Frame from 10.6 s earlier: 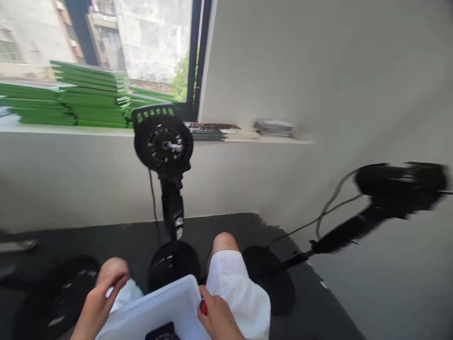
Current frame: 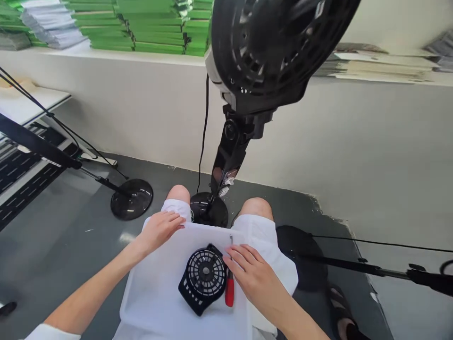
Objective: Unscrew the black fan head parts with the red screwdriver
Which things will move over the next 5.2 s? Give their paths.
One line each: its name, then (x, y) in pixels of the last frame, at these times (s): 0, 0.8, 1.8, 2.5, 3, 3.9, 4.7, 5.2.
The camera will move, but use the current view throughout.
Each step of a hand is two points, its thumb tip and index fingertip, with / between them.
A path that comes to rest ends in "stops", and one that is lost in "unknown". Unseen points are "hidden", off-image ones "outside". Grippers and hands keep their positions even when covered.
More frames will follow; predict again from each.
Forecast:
white plastic tray: (184, 283) (193, 273) stops
black round vented cover: (204, 278) (178, 252) (165, 225) (193, 276) (181, 273) (197, 278) stops
left hand: (182, 224)/(181, 223) (192, 217)/(190, 217) (150, 211)/(179, 218) (178, 314)/(204, 260) (184, 294)/(195, 254) (207, 246)/(215, 248) (204, 248)/(202, 248) (199, 205)/(207, 201)
right hand: (236, 262)/(224, 256) (224, 253)/(220, 255) (213, 264)/(210, 266) (206, 240)/(200, 239) (204, 232)/(203, 236) (254, 246)/(254, 249) unknown

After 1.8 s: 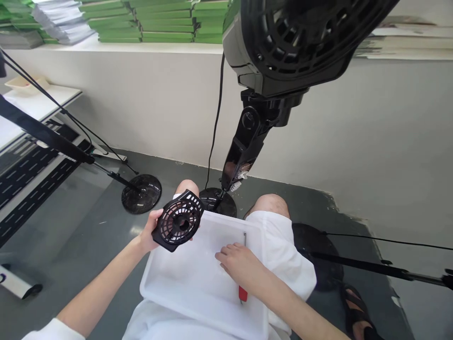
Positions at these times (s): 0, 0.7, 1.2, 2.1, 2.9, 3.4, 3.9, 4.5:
black round vented cover: (178, 221) (206, 273) (194, 269) (212, 276) (212, 276) (212, 276) (212, 276) (185, 255)
left hand: (162, 207)/(190, 214) (191, 309)/(216, 257) (196, 290)/(206, 251) (218, 243)/(226, 246) (214, 245)/(212, 245) (209, 201)/(218, 198) unknown
right hand: (224, 261)/(222, 263) (218, 237)/(211, 235) (215, 229)/(214, 233) (269, 245)/(269, 248) unknown

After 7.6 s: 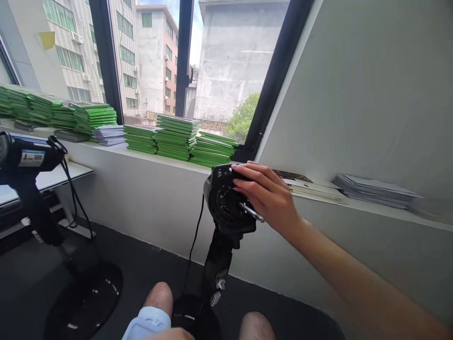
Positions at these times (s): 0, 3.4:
right hand: (239, 187)/(233, 186) (412, 257)/(408, 232)

